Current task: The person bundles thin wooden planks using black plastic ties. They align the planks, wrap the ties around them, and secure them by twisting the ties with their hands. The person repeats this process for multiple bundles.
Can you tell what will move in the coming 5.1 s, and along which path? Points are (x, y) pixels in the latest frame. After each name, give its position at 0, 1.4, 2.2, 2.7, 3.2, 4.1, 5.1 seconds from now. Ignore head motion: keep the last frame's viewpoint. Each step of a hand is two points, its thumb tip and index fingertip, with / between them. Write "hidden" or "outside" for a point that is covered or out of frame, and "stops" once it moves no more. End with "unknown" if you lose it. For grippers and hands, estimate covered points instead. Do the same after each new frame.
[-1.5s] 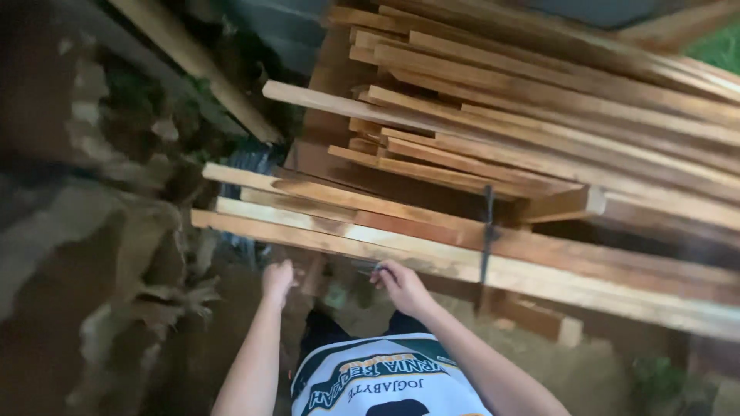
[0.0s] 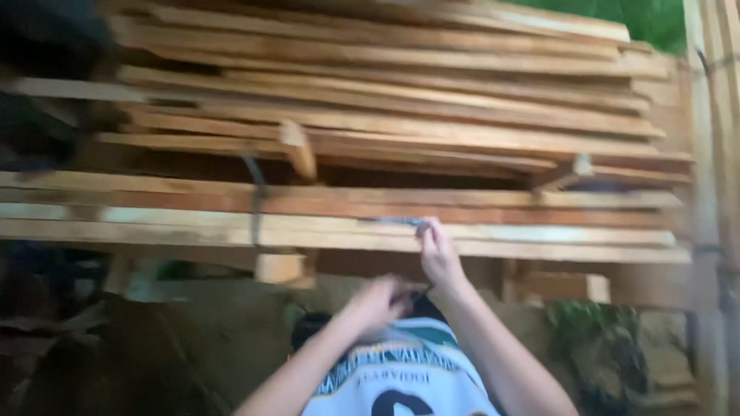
black tie strap: (405, 222) (481, 241) (503, 271) (507, 268) (495, 277) (471, 302) hidden
bundle of thin wooden planks: (330, 220) (330, 220) (397, 228) (393, 225) (360, 229) (358, 222) (347, 231)
left hand: (406, 303)/(408, 290) (477, 221)/(460, 191) (493, 197)/(459, 208) (495, 198)/(461, 212) (490, 195)/(469, 196) (463, 257)/(471, 203) (461, 201)/(450, 198)
right hand: (428, 229)/(414, 234) (485, 248)/(472, 264) (494, 236)/(467, 245) (496, 232)/(471, 238) (483, 240)/(461, 258) (472, 320)/(472, 331) (434, 275)/(435, 278)

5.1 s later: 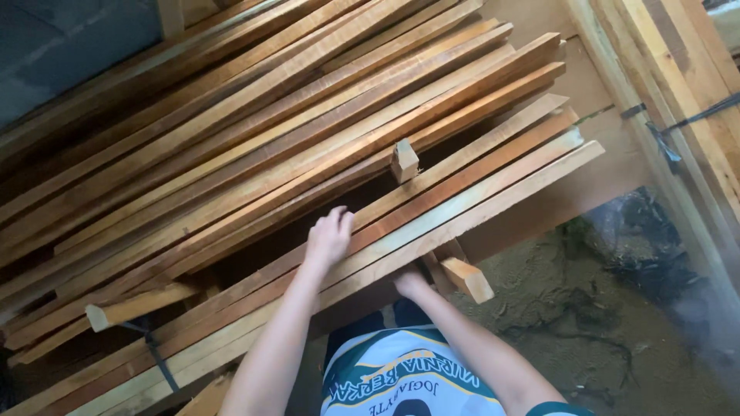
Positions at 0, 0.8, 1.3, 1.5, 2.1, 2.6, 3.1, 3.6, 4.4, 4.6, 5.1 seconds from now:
black tie strap: hidden hidden (367, 187) (362, 187) (387, 252) (373, 209) (355, 187) (355, 184) (363, 215) (364, 206) (358, 208)
bundle of thin wooden planks: (257, 312) (255, 309) (255, 309) (255, 309) (255, 309) (255, 309) (255, 309) (255, 309) (252, 311) (250, 308) (243, 305)
left hand: (350, 216)/(345, 210) (375, 203)/(373, 212) (366, 195)/(370, 199) (359, 193)/(365, 192) (356, 207)/(366, 206) (373, 221)/(378, 218) (373, 204)/(377, 204) (358, 180)/(366, 186) (354, 203)/(359, 216) (358, 194)/(370, 209) (350, 180)/(364, 192)
right hand: (391, 268)/(396, 267) (395, 257)/(394, 263) (404, 273)/(403, 278) (411, 278)/(410, 264) (389, 245)/(387, 250) (379, 221)/(374, 216) (369, 207)/(371, 218) (359, 191)/(357, 198) (367, 211)/(369, 212) (364, 209)/(368, 214) (358, 223)/(364, 226)

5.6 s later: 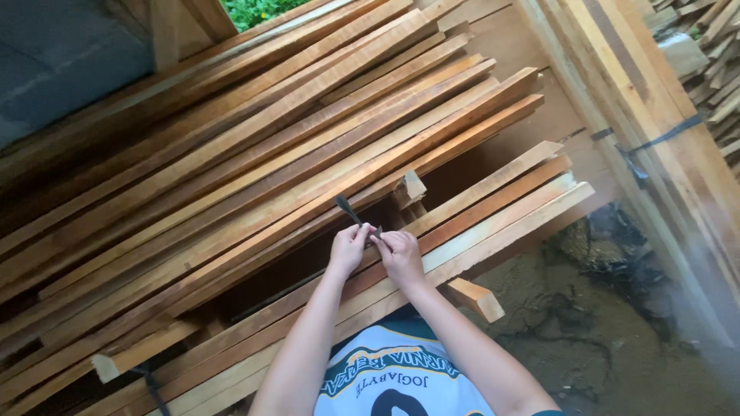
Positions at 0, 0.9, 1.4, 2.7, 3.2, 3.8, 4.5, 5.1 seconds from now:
black tie strap: (369, 230) (380, 234) (390, 241) (378, 224) (372, 234) (381, 230) (375, 230) (381, 246)
left hand: (366, 228)/(374, 231) (381, 249)/(382, 239) (369, 229)/(371, 226) (365, 210)/(381, 221) (375, 221)/(375, 219) (375, 226)/(375, 226) (369, 220)/(372, 228) (358, 218)/(357, 227)
right hand: (372, 240)/(375, 243) (381, 237)/(382, 241) (401, 261)/(394, 260) (379, 218)/(373, 222) (379, 218)/(375, 224) (387, 232)/(381, 231) (373, 233)/(374, 238) (384, 265)/(386, 268)

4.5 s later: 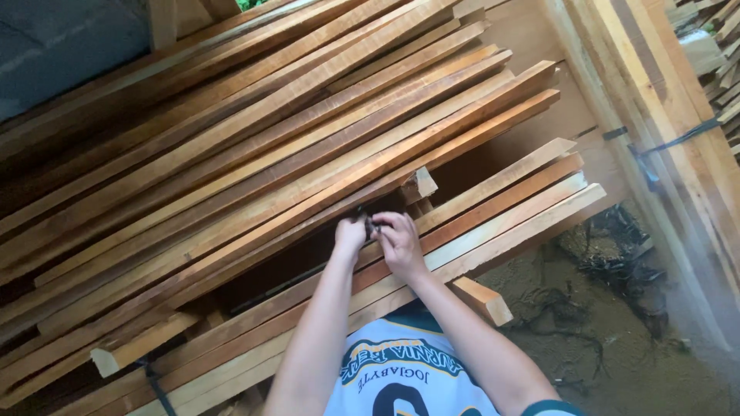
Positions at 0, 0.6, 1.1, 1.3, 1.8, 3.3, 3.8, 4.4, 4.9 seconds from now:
black tie strap: (372, 228) (378, 244) (381, 250) (379, 247) (382, 247) (374, 244) (377, 242) (377, 246) (384, 237)
left hand: (365, 216)/(368, 224) (355, 214)/(353, 222) (380, 236)/(369, 242) (378, 237)/(369, 240) (378, 232)/(379, 235) (352, 228)/(361, 225) (378, 229)/(380, 235) (360, 223)/(366, 220) (378, 229)/(385, 239)
right hand: (372, 233)/(373, 238) (382, 265)/(385, 268) (380, 261)/(383, 262) (379, 261)/(383, 261) (382, 256)/(389, 256) (382, 245)/(376, 242) (382, 245)/(378, 241) (381, 256)/(381, 260) (379, 272)/(383, 273)

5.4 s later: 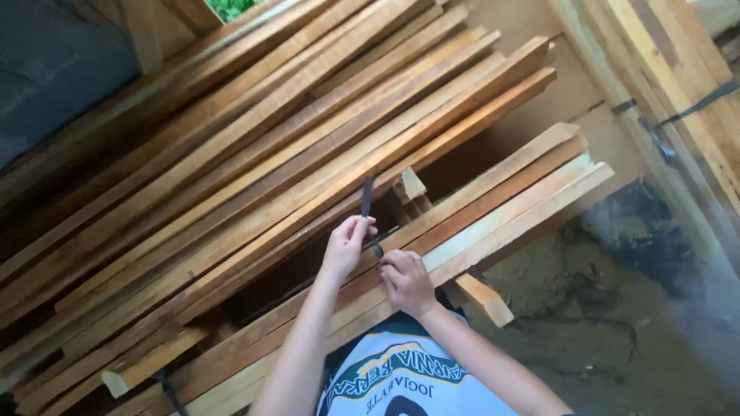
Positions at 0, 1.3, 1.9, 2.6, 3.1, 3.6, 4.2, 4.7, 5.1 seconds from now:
black tie strap: (376, 246) (381, 240) (374, 240) (375, 240) (380, 240) (381, 238) (371, 223) (387, 220) (389, 226)
left hand: (366, 222)/(375, 222) (369, 221)/(375, 225) (365, 216)/(372, 222) (375, 226)/(383, 236) (378, 226)/(378, 223) (379, 222)/(380, 217) (363, 216)/(371, 218) (368, 235)/(388, 217) (371, 229)/(379, 222)
right hand: (380, 270)/(381, 271) (380, 249)/(383, 258) (377, 265)/(379, 267) (376, 263)/(378, 264) (378, 247)/(378, 250) (379, 260)/(380, 261) (371, 232)/(376, 229) (380, 227)/(379, 232) (379, 234)/(375, 233)

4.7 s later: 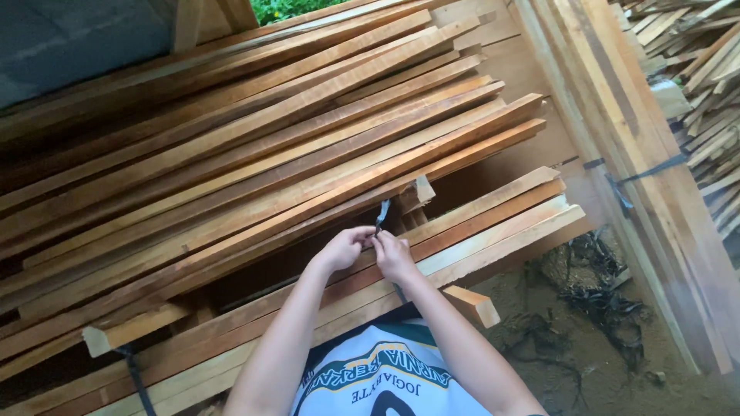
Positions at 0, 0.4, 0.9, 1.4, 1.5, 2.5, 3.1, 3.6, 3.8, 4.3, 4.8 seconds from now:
black tie strap: (378, 235) (380, 241) (379, 249) (375, 235) (372, 237) (376, 245) (372, 250) (373, 247) (377, 256) (389, 263) (393, 268)
left hand: (359, 246)/(379, 232) (361, 242)/(370, 237) (372, 246)/(371, 241) (373, 245)/(373, 243) (372, 247)/(372, 243) (369, 238)/(369, 239) (366, 230)/(365, 236) (368, 227)/(368, 232) (371, 224)/(369, 226) (377, 243)/(375, 242) (370, 244)/(373, 244)
right hand: (372, 240)/(370, 245) (371, 245)/(367, 244) (373, 237)/(368, 240) (371, 244)/(369, 235) (374, 246)/(370, 240) (372, 248)/(379, 250) (369, 267)/(380, 276) (371, 259)/(378, 261) (368, 234)/(371, 231) (367, 224)/(372, 233) (364, 218)/(365, 228)

